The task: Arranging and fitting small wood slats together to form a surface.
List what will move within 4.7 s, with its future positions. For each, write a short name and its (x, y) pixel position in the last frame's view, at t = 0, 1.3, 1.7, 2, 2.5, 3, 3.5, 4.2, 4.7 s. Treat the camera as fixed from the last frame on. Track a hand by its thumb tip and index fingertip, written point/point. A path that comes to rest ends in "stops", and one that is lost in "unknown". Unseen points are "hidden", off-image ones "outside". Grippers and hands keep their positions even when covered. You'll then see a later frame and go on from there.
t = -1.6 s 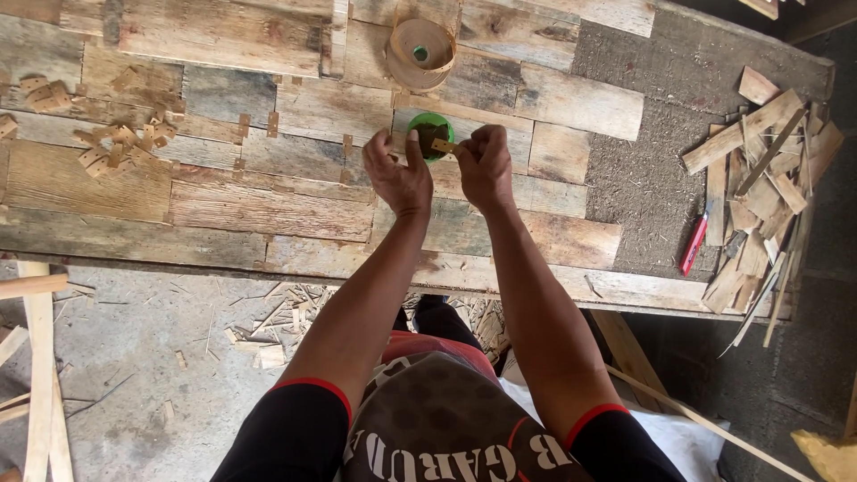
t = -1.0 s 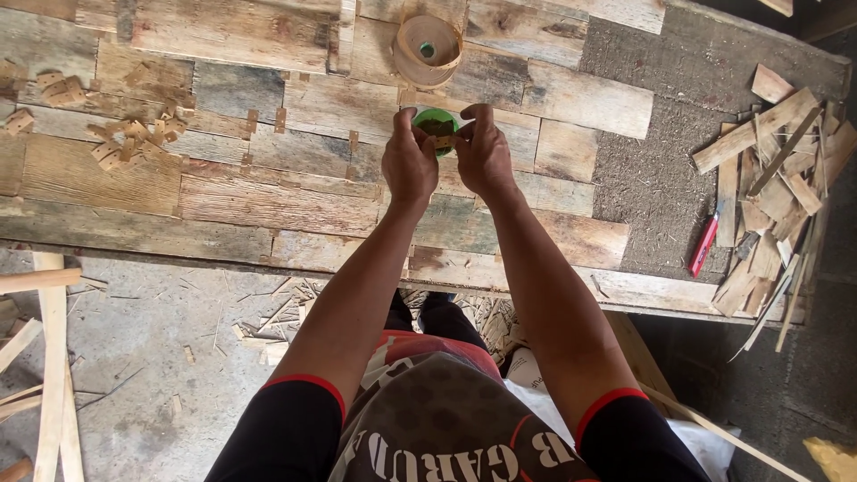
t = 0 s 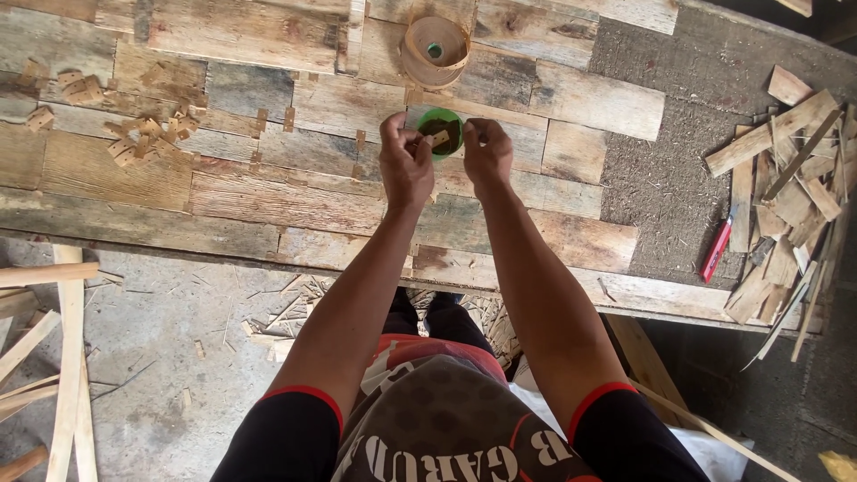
small brown paper tape strip: (438, 138) (509, 161) (508, 154) (510, 152) (509, 151) (507, 149) hidden hidden (494, 157)
left hand: (427, 137)/(404, 115) (490, 191)/(492, 169) (493, 183)/(497, 159) (496, 181)/(498, 156) (494, 182)/(497, 155) (498, 181)/(498, 154) (494, 181)/(497, 155) (494, 187)/(495, 158) (493, 186)/(487, 162)
right hand: (464, 130)/(468, 129) (511, 147)/(514, 148) (508, 143)/(512, 146) (508, 141)/(511, 145) (508, 145)/(513, 145) (505, 147)/(520, 134) (503, 141)/(520, 137) (504, 152)/(525, 128) (507, 150)/(516, 129)

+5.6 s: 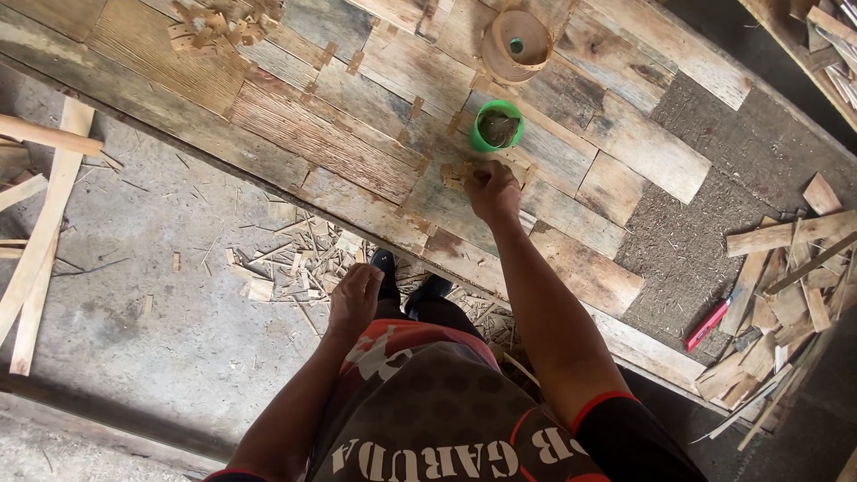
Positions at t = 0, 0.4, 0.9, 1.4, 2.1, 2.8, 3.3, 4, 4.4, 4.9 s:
small brown paper tape strip: (471, 170) (474, 172) (462, 168) (489, 152) (500, 132) (505, 130) (508, 129) (501, 134) (518, 140) (540, 147)
left hand: (379, 271)/(376, 274) (387, 251)/(385, 252) (454, 169)/(450, 167) (483, 140)/(483, 144) (486, 132)/(480, 116) (503, 124)/(462, 126) (494, 116)/(472, 101) (494, 122)/(486, 105) (495, 131)/(488, 106) (534, 149)/(518, 126)
right hand: (467, 179)/(479, 172) (474, 180)/(478, 181) (478, 171)/(477, 166) (495, 157)/(496, 155) (516, 139)/(529, 128) (517, 140)/(533, 129) (525, 128)/(542, 116) (528, 128)/(535, 114) (513, 129)/(517, 134) (555, 143)/(552, 148)

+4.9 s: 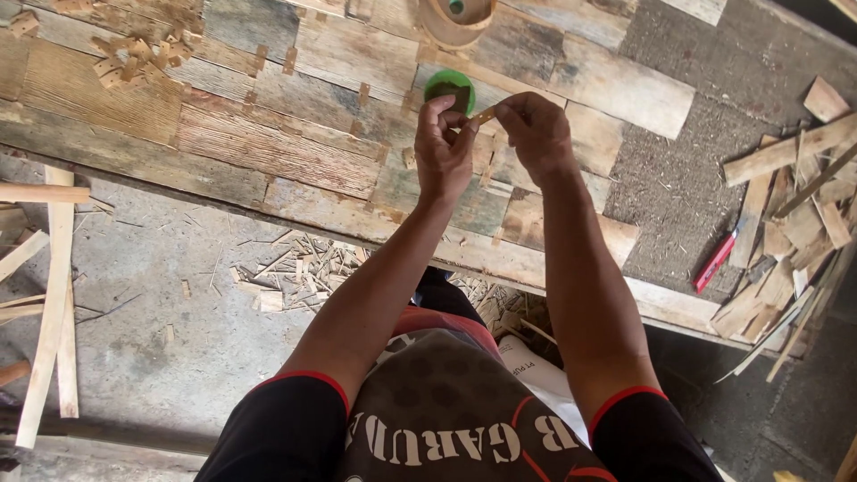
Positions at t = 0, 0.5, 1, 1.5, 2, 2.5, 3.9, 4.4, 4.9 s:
small brown paper tape strip: (483, 116) (525, 157) (545, 192) (516, 192) stops
left hand: (476, 120)/(455, 99) (531, 162)/(515, 144) (508, 223)/(517, 207) (515, 223)/(524, 201) (511, 219)/(528, 199) (510, 221)/(527, 192) (512, 221)/(522, 197) (501, 214)/(519, 193) (503, 218)/(519, 188)
right hand: (499, 110)/(498, 114) (549, 154)/(547, 158) (562, 183)/(562, 193) (538, 182)/(538, 189) (537, 181)/(536, 187) (533, 180)/(535, 186) (529, 181)/(553, 181) (528, 191)/(556, 178) (533, 210)/(556, 177)

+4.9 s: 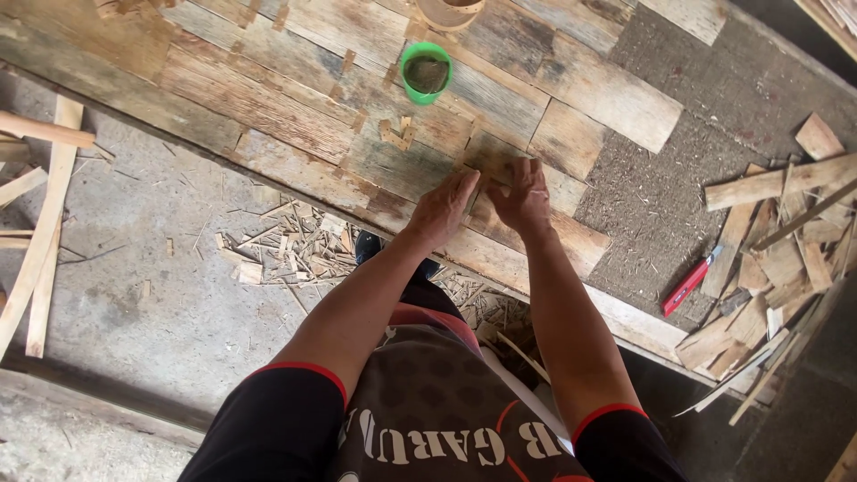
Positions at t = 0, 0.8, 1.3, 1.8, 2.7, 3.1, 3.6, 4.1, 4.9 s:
small brown paper tape strip: (394, 139) (394, 139) (391, 134) (369, 144) (399, 91) (406, 79) (402, 78) (398, 77) (402, 85)
left hand: (454, 200)/(471, 169) (330, 263)/(323, 253) (308, 216)/(300, 203) (359, 134)/(367, 140) (380, 81)/(387, 80) (379, 74)/(364, 64) (404, 70)/(372, 75) (369, 56)/(348, 39) (385, 72)/(369, 39)
right hand: (483, 194)/(510, 163) (384, 130)/(405, 119) (380, 138)/(395, 127) (361, 147)/(363, 141) (404, 89)/(410, 84) (419, 84)/(433, 68) (419, 82)/(436, 68) (416, 70)/(428, 55) (401, 83)/(430, 78)

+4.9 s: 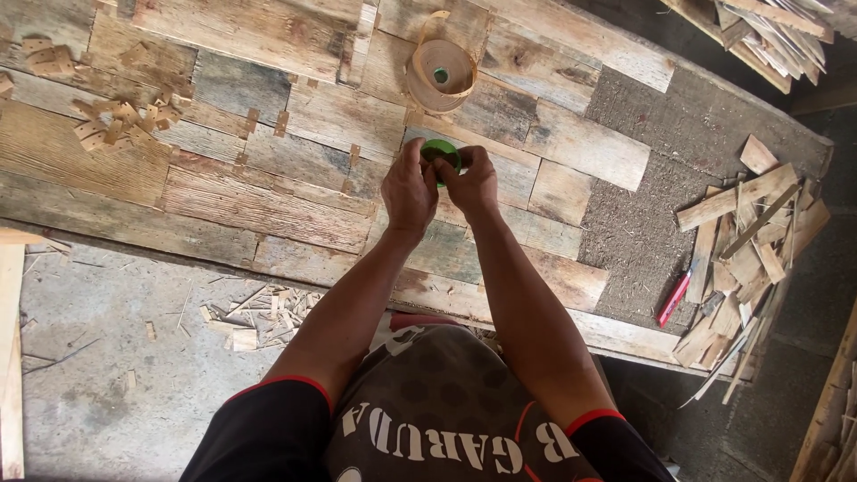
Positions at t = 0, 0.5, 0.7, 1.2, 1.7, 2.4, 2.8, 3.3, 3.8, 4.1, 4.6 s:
small brown paper tape strip: (442, 166) (444, 169) (460, 180) (552, 193) (539, 209) (537, 206) stops
left hand: (432, 160)/(421, 136) (434, 170)/(418, 148) (461, 183)/(444, 165) (511, 224)/(514, 220) (525, 230)/(527, 217) (524, 238)/(534, 216) (520, 233)/(530, 213) stops
right hand: (437, 163)/(459, 155) (462, 158)/(463, 158) (471, 182)/(469, 182) (563, 184)/(563, 187) (543, 201)/(545, 201) (539, 198)/(540, 198) (539, 197)/(541, 196) (537, 197)/(540, 198) (536, 196)/(538, 197) (536, 194)/(541, 195) (579, 193)/(587, 179)

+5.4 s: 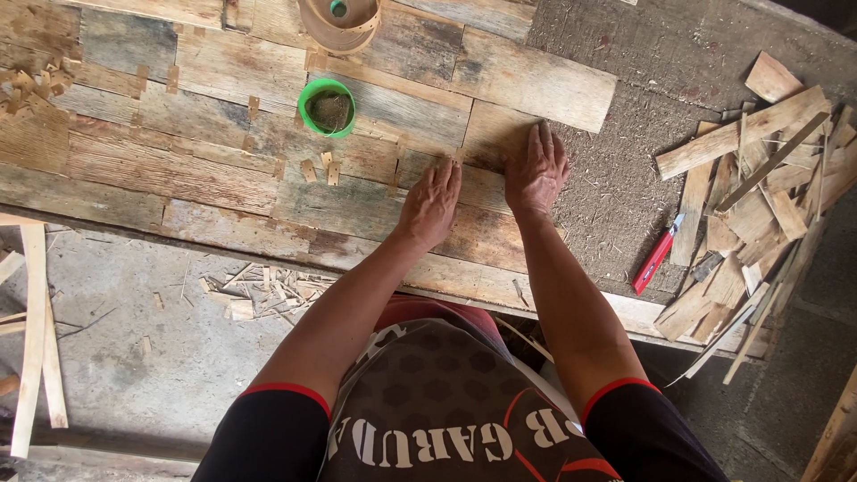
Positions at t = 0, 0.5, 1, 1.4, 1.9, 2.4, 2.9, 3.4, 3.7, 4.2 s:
short tan wood slat: (499, 138) (497, 139) (495, 139) (496, 136) (498, 135) (496, 134) (500, 126) (500, 125) (494, 123) (480, 138)
left hand: (449, 205)/(455, 159) (429, 174)/(443, 159) (437, 150)/(465, 126) (438, 143)/(468, 125) (456, 143)/(461, 136) (457, 142)/(455, 140) (465, 135)/(459, 115) (455, 133)/(462, 132) (452, 133)/(450, 126) (315, 216)/(313, 207)
right hand: (503, 155)/(542, 124) (501, 165)/(535, 126) (499, 159)/(531, 122) (506, 160)/(521, 124) (475, 152)/(499, 127) (466, 149)/(495, 130) (453, 170)/(492, 122) (464, 145)/(495, 121) (478, 144)/(491, 115) (395, 161)/(397, 158)

